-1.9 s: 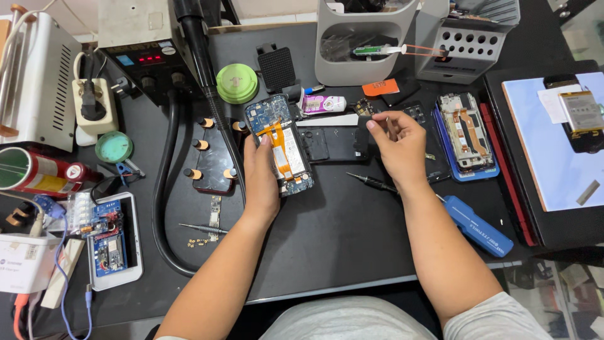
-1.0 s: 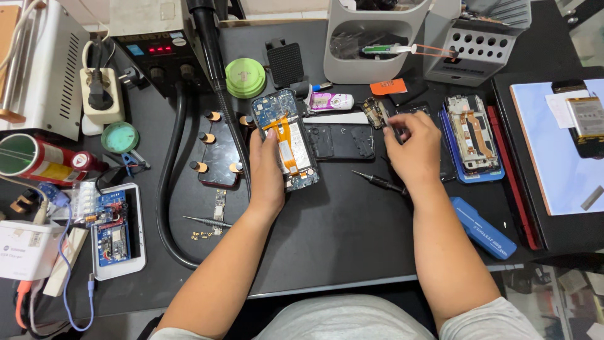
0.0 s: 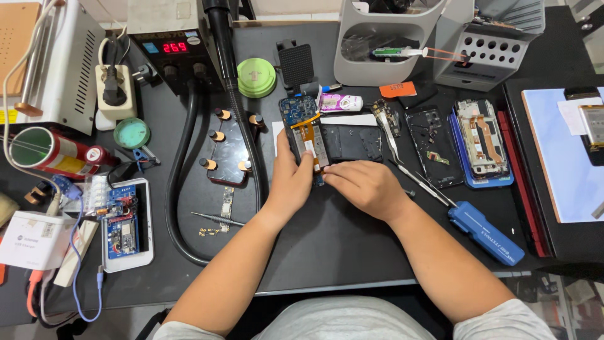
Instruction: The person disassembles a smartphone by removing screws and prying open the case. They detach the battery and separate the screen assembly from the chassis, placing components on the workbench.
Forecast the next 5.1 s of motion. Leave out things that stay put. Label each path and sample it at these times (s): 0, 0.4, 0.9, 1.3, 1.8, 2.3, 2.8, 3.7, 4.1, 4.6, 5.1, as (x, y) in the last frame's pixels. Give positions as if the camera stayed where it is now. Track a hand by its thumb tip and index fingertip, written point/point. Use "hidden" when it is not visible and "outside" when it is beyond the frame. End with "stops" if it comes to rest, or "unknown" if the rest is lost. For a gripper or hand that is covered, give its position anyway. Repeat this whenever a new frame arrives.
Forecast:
smartphone chassis with battery: (305, 140) (306, 141) (301, 140) (302, 143) (309, 143) (310, 144) (295, 135) (321, 143) (318, 138) (315, 132) (307, 128)
small blue charging board: (319, 179) (318, 178) (317, 177) (316, 179) (323, 183) (321, 183) (368, 131) (356, 136) stops
blue phone motherboard: (298, 110) (300, 112) (289, 109) (293, 112) (301, 112) (303, 114) (282, 105) (319, 110) (308, 104) (297, 102) (284, 101)
left hand: (307, 151)/(297, 125) (308, 153)/(297, 127) (301, 148)/(294, 124) (301, 149)/(297, 126) (310, 154)/(300, 128) (310, 154)/(302, 128) (294, 146)/(285, 121) (313, 153)/(311, 122) (305, 155)/(309, 121) (314, 154)/(301, 118) (310, 151)/(285, 119)
right hand: (335, 184)/(328, 176) (329, 190)/(329, 184) (329, 180)/(332, 168) (332, 185)/(329, 171) (329, 191)/(330, 176) (332, 185)/(331, 178) (368, 135)/(375, 133) (356, 147)/(359, 139) (351, 154)/(353, 146) (355, 152)/(354, 143) (351, 162)/(351, 141)

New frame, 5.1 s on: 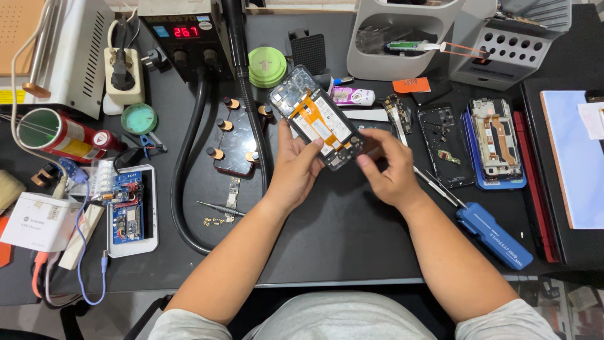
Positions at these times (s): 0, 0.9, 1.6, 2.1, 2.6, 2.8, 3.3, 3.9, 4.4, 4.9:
smartphone chassis with battery: (317, 118) (342, 167) (317, 142) (318, 141) (317, 141) (327, 147) (340, 161) (339, 160) (324, 152) (289, 130)
blue phone motherboard: (294, 89) (323, 201) (316, 181) (317, 180) (316, 182) (324, 189) (335, 203) (336, 202) (326, 191) (301, 171)
left hand: (319, 142)/(294, 108) (329, 138)/(371, 148) (292, 122)/(337, 115) (293, 120)/(336, 114) (292, 123)/(336, 116) (304, 129)/(344, 122) (318, 144)/(347, 132) (315, 144)/(345, 134) (300, 134)/(330, 119) (261, 115)/(303, 98)
right hand: (361, 156)/(361, 134) (399, 128)/(392, 123) (470, 101)/(476, 100) (413, 116)/(418, 116) (367, 138)/(369, 135) (363, 139)/(366, 137) (362, 144)/(367, 138) (359, 143)/(366, 138) (363, 138)/(366, 136) (442, 100)/(444, 107)

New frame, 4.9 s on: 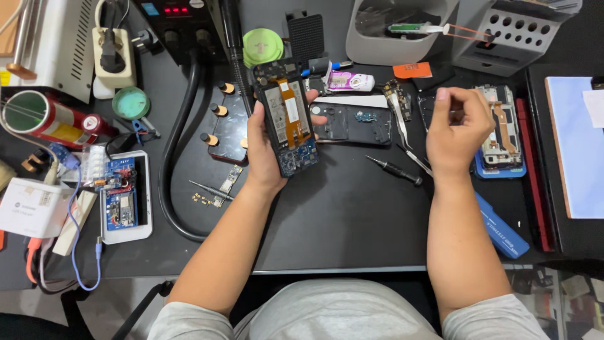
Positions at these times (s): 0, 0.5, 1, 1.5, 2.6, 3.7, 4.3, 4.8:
smartphone chassis with battery: (287, 118) (308, 131) (309, 128) (312, 127) (316, 131) (332, 148) (336, 154) (348, 162)
blue phone motherboard: (298, 159) (313, 171) (312, 170) (313, 170) (316, 175) (322, 186) (323, 189) hidden
flat metal tweezers: (402, 126) (402, 126) (388, 119) (382, 118) (408, 105) (358, 130) (363, 126) (362, 136)
left hand: (258, 102)/(301, 85) (283, 113)/(324, 101) (282, 110)/(318, 96) (285, 111)/(320, 97) (292, 115)/(322, 103) (312, 124)/(343, 116) (321, 131)/(350, 122) (353, 179)/(353, 127)
right hand: (442, 88)/(443, 95) (413, 107)/(421, 107) (401, 128)/(406, 118) (397, 127)/(403, 116) (433, 108)/(449, 91) (370, 132)/(374, 128) (371, 130)/(373, 127) (369, 136)/(373, 134)

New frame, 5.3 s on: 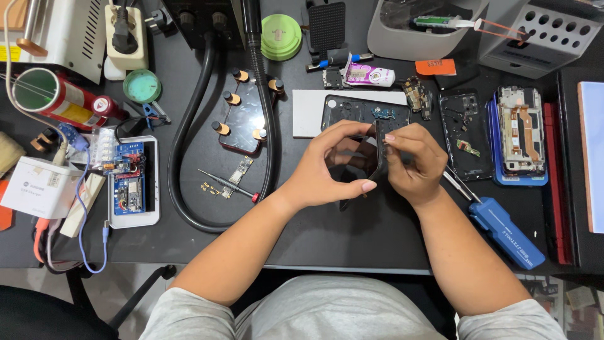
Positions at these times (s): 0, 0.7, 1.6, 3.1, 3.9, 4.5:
flat metal tweezers: hidden hidden hidden (413, 149) (425, 171) (415, 173)
left hand: (369, 186)/(373, 129) (369, 191)/(373, 133) (369, 194)/(356, 134) (376, 198)/(355, 136) stops
right hand: (385, 141)/(390, 138) (386, 144)/(389, 141) (382, 146)/(386, 143) (419, 142)/(430, 141) (434, 163)/(446, 163) (425, 163)/(434, 165)

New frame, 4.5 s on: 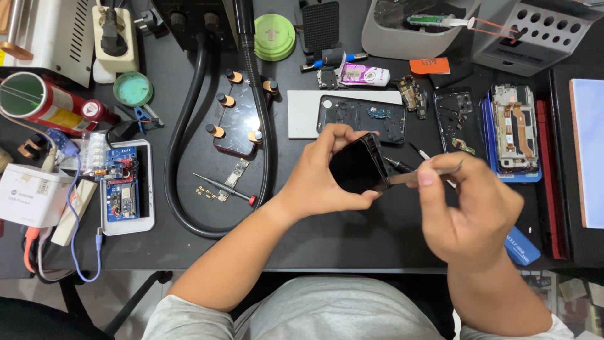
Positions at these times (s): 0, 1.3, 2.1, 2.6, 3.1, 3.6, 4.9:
smartphone chassis with battery: (369, 164) (331, 171) (325, 155) (316, 157) stops
blue phone motherboard: hidden (357, 212) (346, 198) (330, 194) stops
flat metal tweezers: (415, 176) (386, 138) (384, 161) (385, 164) (380, 164) (385, 163) (389, 163)
left hand: (374, 197)/(353, 139) (305, 162)/(355, 121) (303, 128)/(355, 112) (287, 114)/(339, 125) (291, 109)/(335, 120) (295, 110)/(340, 124) (297, 115)/(339, 123)
right hand: (425, 166)/(434, 167) (383, 142)/(379, 134) (353, 186)/(362, 184) (340, 185)/(347, 182) (337, 184)/(349, 186) (337, 182)/(351, 185) (332, 187)/(338, 182)

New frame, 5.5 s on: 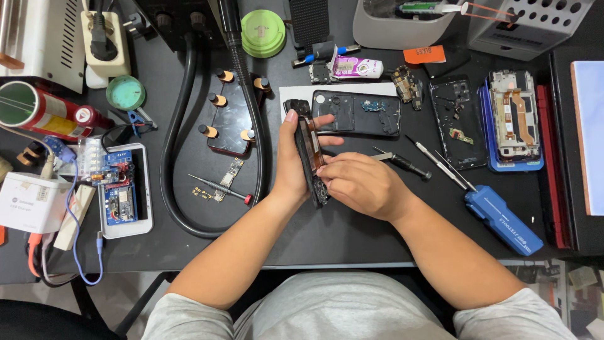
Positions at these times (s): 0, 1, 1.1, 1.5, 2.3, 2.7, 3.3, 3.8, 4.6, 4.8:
smartphone chassis with battery: (308, 153) (358, 151) (359, 150) (360, 149) (390, 130) (388, 150) (409, 150) (420, 157) (425, 122) (368, 150)
phone screen panel with orange flex cable: hidden (338, 155) (337, 154) (332, 151) (302, 120) (294, 117) (287, 115) (287, 118) (257, 104) (244, 101)
blue phone motherboard: (320, 192) (353, 191) (353, 191) (353, 191) (353, 191) (353, 191) (353, 191) (353, 191) (353, 191) hidden
flat metal tweezers: (377, 158) (369, 160) (369, 161) hidden hidden (345, 168) stops
left hand: (287, 113)/(331, 119) (353, 164)/(343, 116) (350, 162)/(341, 116) (337, 151)/(330, 107) (224, 131)/(262, 67) (211, 142)/(255, 60) (204, 109)/(242, 57) (207, 103)/(240, 60) (165, 110)/(208, 50) (164, 105)/(192, 47)
right hand: (324, 183)/(331, 180) (343, 181)/(364, 111) (343, 179)/(358, 117) (348, 177)/(367, 119) (384, 153)/(445, 103) (368, 174)/(446, 148) (394, 177)/(493, 142) (412, 193)/(510, 162) (464, 118)/(452, 79) (389, 130)/(370, 108)

